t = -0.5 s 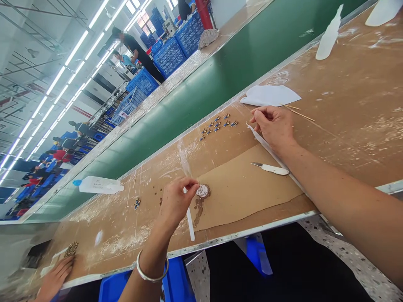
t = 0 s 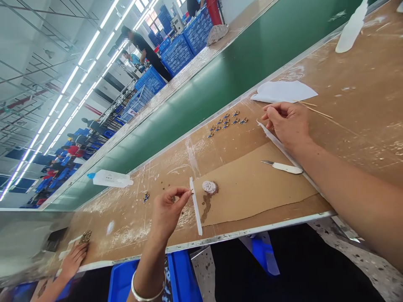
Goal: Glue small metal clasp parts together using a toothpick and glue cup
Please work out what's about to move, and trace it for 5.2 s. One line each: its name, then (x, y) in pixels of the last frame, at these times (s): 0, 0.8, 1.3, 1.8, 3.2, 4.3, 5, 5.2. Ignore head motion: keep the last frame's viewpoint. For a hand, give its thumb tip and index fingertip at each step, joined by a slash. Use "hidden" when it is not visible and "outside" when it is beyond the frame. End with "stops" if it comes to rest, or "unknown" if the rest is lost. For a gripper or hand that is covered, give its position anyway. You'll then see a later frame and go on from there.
small metal clasp: (192, 192) (180, 215) (180, 214) (181, 213) (174, 220) (205, 288) (202, 283) (202, 283)
left hand: (190, 193)/(191, 196) (178, 216)/(178, 218) (179, 215)/(179, 219) (180, 215)/(180, 218) (175, 220)/(175, 222) (210, 289)/(215, 295) (204, 275)/(209, 283) (205, 274)/(209, 284)
right hand: (269, 113)/(262, 114) (268, 115)/(261, 115) (268, 115)/(261, 116) (268, 115)/(261, 115) (279, 101)/(273, 96) (227, 278)/(212, 288) (222, 273)/(212, 281) (222, 275)/(211, 283)

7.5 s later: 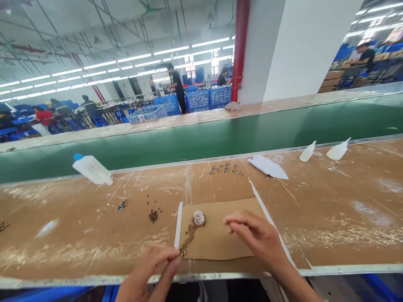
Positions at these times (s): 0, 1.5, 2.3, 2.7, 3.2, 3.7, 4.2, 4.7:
small metal clasp: (183, 252) (213, 166) stops
left hand: (176, 243)/(176, 241) (157, 217)/(160, 220) (152, 225)/(154, 229) (152, 223)/(155, 223) (157, 226)/(159, 229) (156, 248)/(160, 244) (157, 252)/(161, 244) (125, 227)/(129, 223)
right hand: (230, 222)/(224, 223) (228, 185)/(225, 184) (230, 187)/(228, 186) stops

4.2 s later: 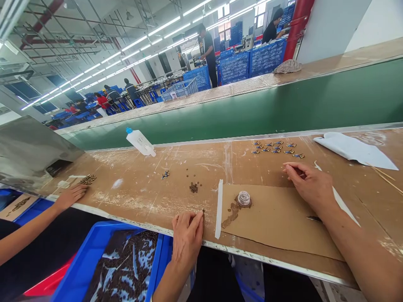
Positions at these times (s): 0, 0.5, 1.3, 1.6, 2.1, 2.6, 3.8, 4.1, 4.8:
small metal clasp: hidden hidden (162, 179) (180, 189) (201, 196) (208, 225) (209, 245) (210, 247) (239, 192)
left hand: (199, 219)/(203, 212) (170, 192)/(172, 189) (163, 184)/(163, 183) (178, 194)/(177, 190) (200, 197)/(199, 198) (209, 232)/(201, 226) (210, 252)/(202, 247) (210, 251)/(204, 248) (238, 195)/(236, 197)

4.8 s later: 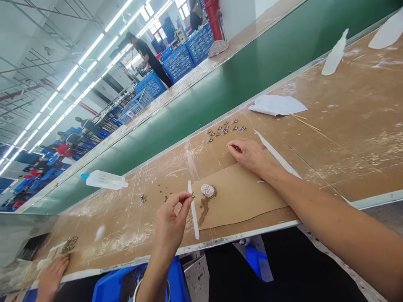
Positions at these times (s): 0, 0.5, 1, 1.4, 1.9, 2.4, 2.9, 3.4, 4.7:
small metal clasp: (192, 195) (203, 185) (203, 186) (204, 185) (205, 183) (191, 194) (180, 219) stops
left hand: (191, 200)/(193, 200) (200, 185)/(203, 189) (200, 186)/(203, 191) (201, 185)/(203, 190) (202, 183)/(204, 188) (190, 199)/(188, 200) (182, 222)/(180, 226) (181, 220)/(178, 223) (182, 219)/(181, 223)

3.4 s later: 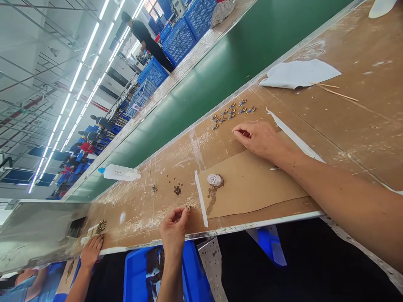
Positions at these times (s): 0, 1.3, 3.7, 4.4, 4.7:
small metal clasp: (188, 208) (190, 207) hidden (204, 129) (206, 128)
right hand: (239, 134)/(238, 139) (239, 134)/(239, 139) (228, 180)/(217, 179) (223, 131)/(221, 136) (225, 132)/(222, 136)

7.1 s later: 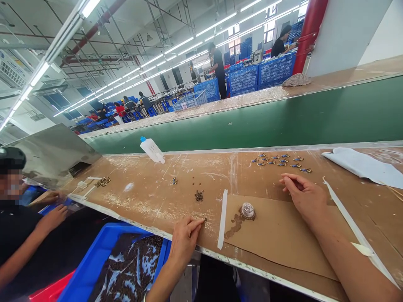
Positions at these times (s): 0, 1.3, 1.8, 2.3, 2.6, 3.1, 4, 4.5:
wooden toothpick: hidden hidden (399, 188) (363, 230) (333, 263) (337, 269) (338, 262) (398, 204)
right hand: (285, 178)/(281, 177) (348, 172)/(338, 170) (402, 200)/outside (380, 224)/(370, 226) (362, 280)/(350, 283) (373, 288)/(356, 286) (369, 287)/(352, 278) outside

